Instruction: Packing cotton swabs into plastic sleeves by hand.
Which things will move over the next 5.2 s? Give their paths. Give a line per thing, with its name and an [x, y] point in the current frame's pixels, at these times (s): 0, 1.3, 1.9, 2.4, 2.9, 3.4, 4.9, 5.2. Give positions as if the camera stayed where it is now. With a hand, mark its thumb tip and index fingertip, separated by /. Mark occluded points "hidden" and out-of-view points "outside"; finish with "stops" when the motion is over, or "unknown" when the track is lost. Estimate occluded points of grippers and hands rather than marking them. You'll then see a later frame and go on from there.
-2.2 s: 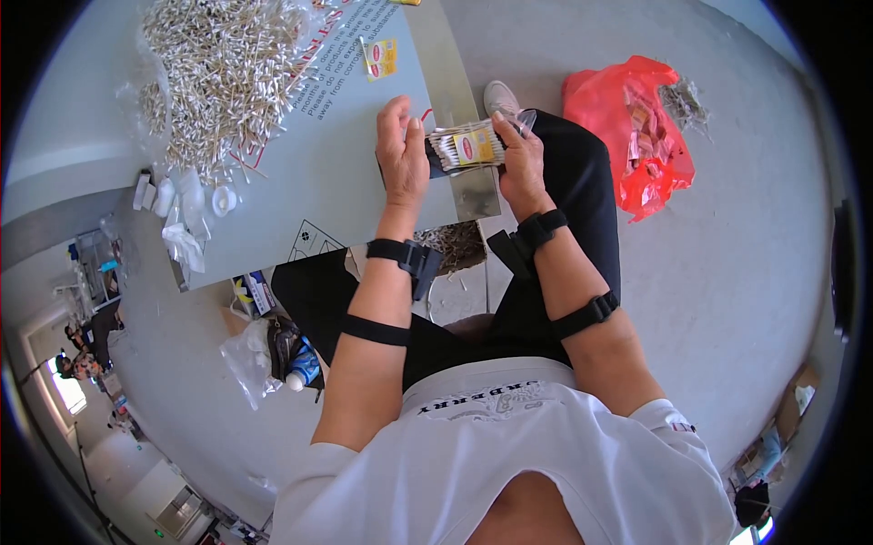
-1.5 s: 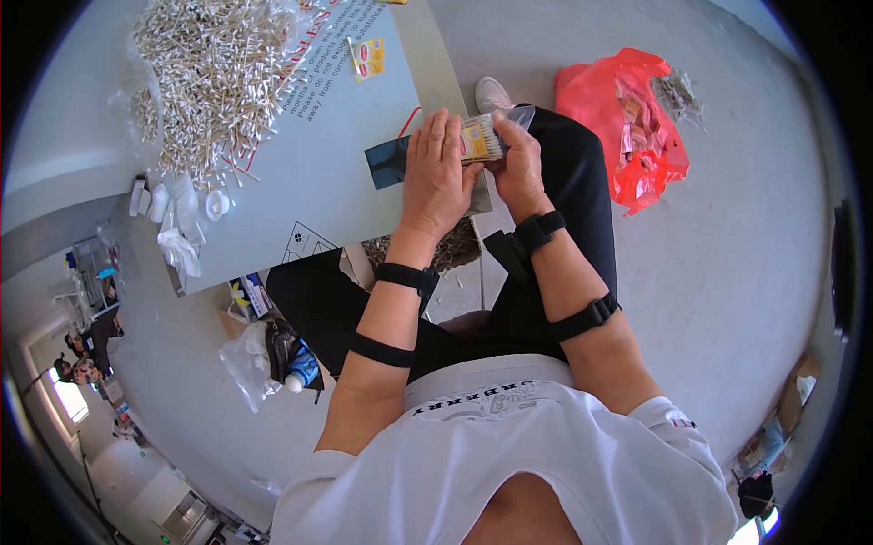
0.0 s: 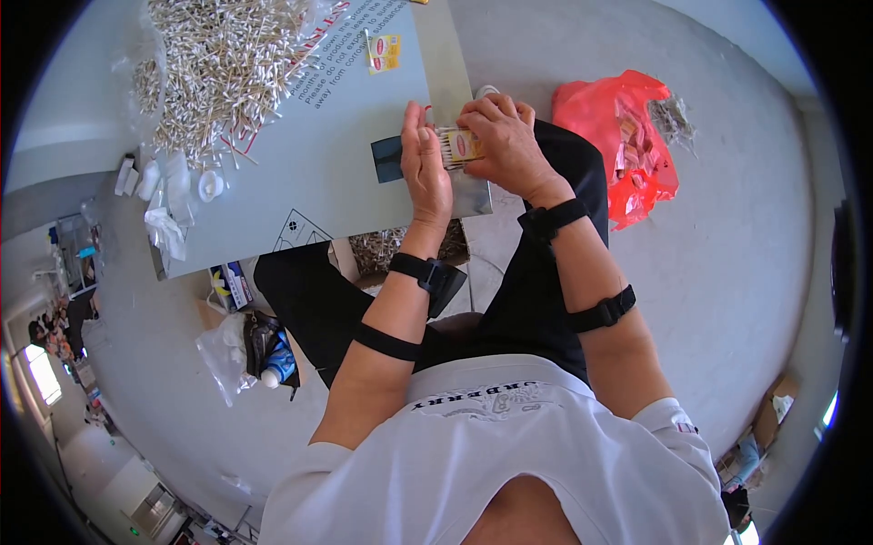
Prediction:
left hand: [422, 124]/[415, 102] [312, 109]/[303, 95] [317, 123]/[314, 116] [319, 159]/[315, 154] [350, 148]/[347, 141] [386, 203]/[377, 191] [292, 126]/[284, 132] [268, 129]/[262, 133]
right hand: [475, 159]/[462, 125] [371, 146]/[368, 136] [376, 162]/[373, 152] [403, 147]/[391, 135] [384, 152]/[378, 135] [404, 172]/[391, 155] [372, 170]/[366, 146] [369, 171]/[364, 149]

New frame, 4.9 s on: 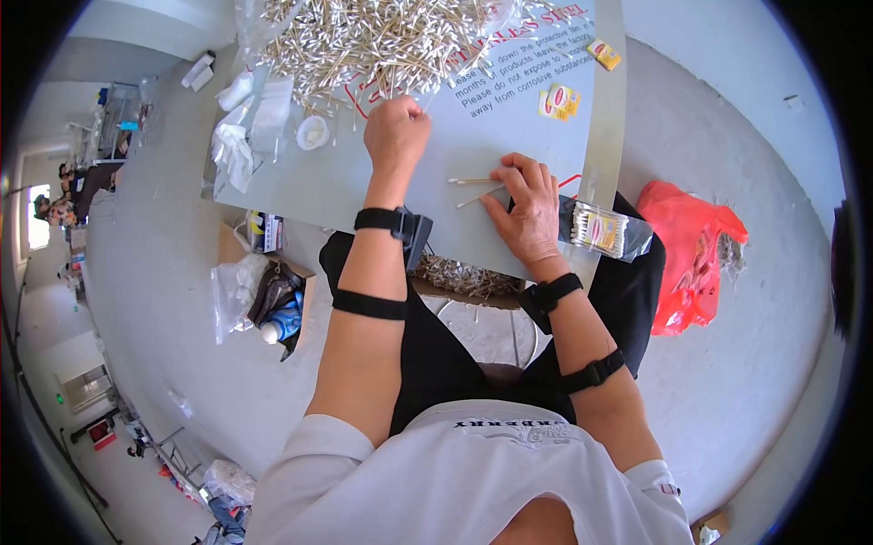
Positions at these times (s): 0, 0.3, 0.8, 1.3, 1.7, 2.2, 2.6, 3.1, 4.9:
left hand: [422, 114]/[411, 115] [394, 103]/[385, 104] [443, 140]/[432, 136] [456, 148]/[449, 141] [397, 44]/[400, 31] [377, 75]/[385, 57] [395, 102]/[396, 94] [377, 101]/[367, 95] [439, 98]/[431, 100]

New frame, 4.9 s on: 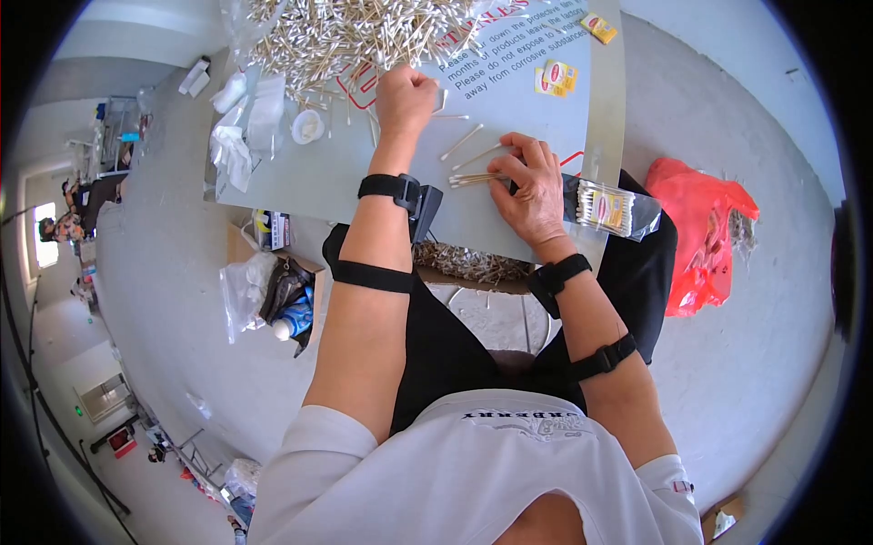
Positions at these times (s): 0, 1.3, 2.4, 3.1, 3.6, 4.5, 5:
left hand: [436, 82]/[429, 85] [449, 172]/[447, 158] [469, 118]/[460, 121] [391, 153]/[388, 158] [372, 124]/[362, 121] [381, 93]/[368, 92] [376, 94]/[367, 98]

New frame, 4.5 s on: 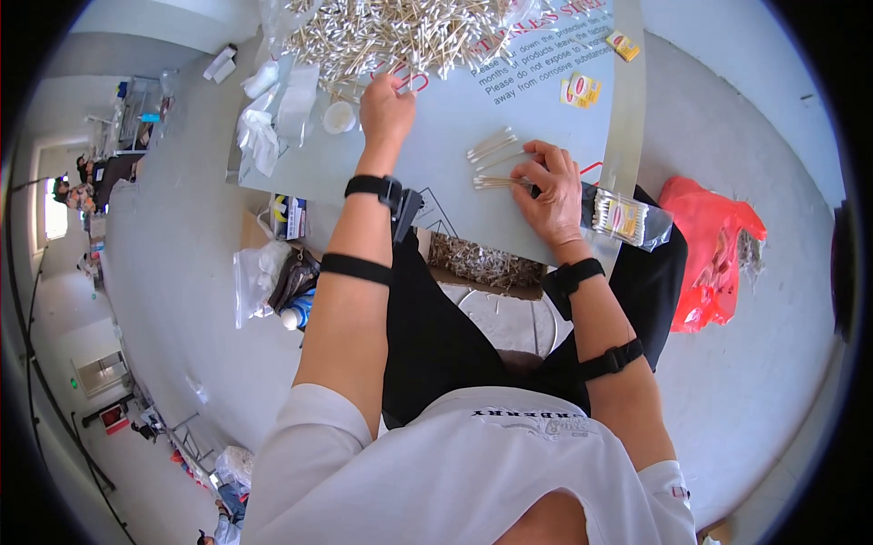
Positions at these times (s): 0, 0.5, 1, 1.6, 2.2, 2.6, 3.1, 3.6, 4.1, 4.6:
left hand: [415, 92]/[402, 90] [409, 93]/[399, 96] [433, 101]/[425, 104] [435, 115]/[429, 112] [456, 112]/[454, 110] [460, 133]/[456, 132] [461, 174]/[455, 173] [493, 68]/[473, 66] [479, 104]/[473, 104] [488, 84]/[469, 87]

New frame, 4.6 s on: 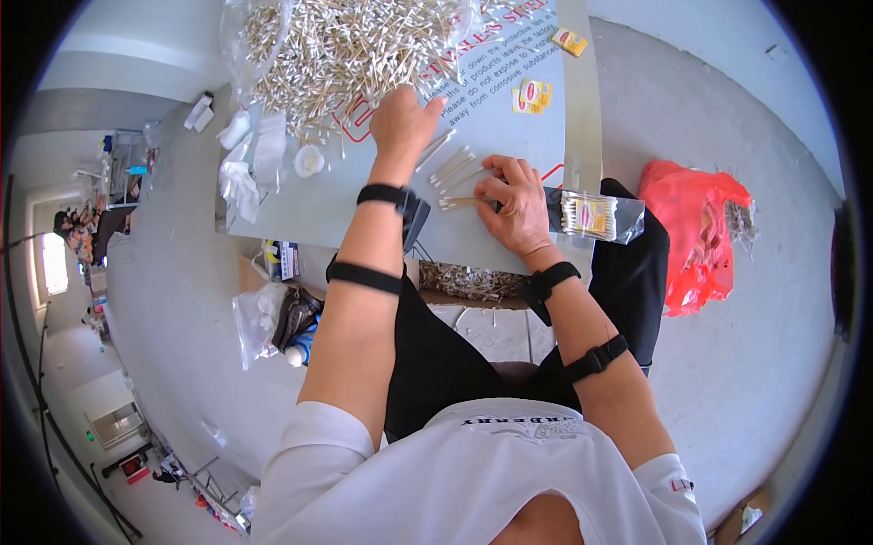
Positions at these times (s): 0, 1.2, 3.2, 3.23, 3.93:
small bunch of cotton swabs: [467, 202] [464, 199] [493, 187] stops
left hand: [439, 106]/[423, 112] [423, 132]/[415, 128] [497, 200]/[465, 147] [501, 208]/[472, 153] unknown
right hand: [486, 205]/[485, 197] [483, 202]/[483, 194] [519, 195]/[519, 176] [519, 201]/[518, 185] [519, 192]/[522, 188]

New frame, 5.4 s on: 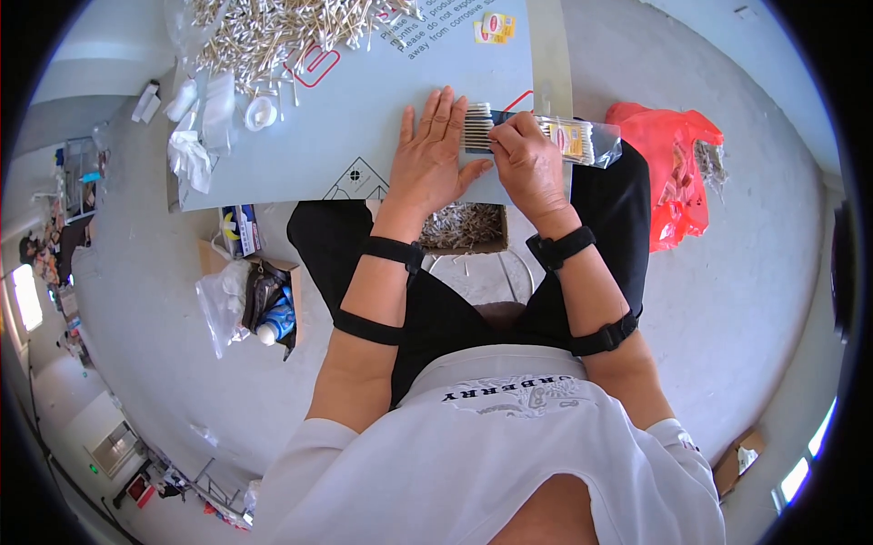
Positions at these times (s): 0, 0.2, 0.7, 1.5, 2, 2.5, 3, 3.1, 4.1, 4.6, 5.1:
small bunch of cotton swabs: [476, 127] [475, 126] [475, 127] [475, 128] [475, 128] [476, 129] [481, 132] [478, 145] [480, 131] stops
right hand: [498, 142]/[496, 134] [496, 143]/[495, 139] [492, 145]/[495, 146] [494, 145]/[494, 124] [494, 146]/[492, 116] [495, 144]/[496, 110] [438, 41]/[451, 39] [422, 24]/[436, 21] [497, 92]/[493, 82] [495, 101]/[496, 81] [491, 150]/[486, 112]

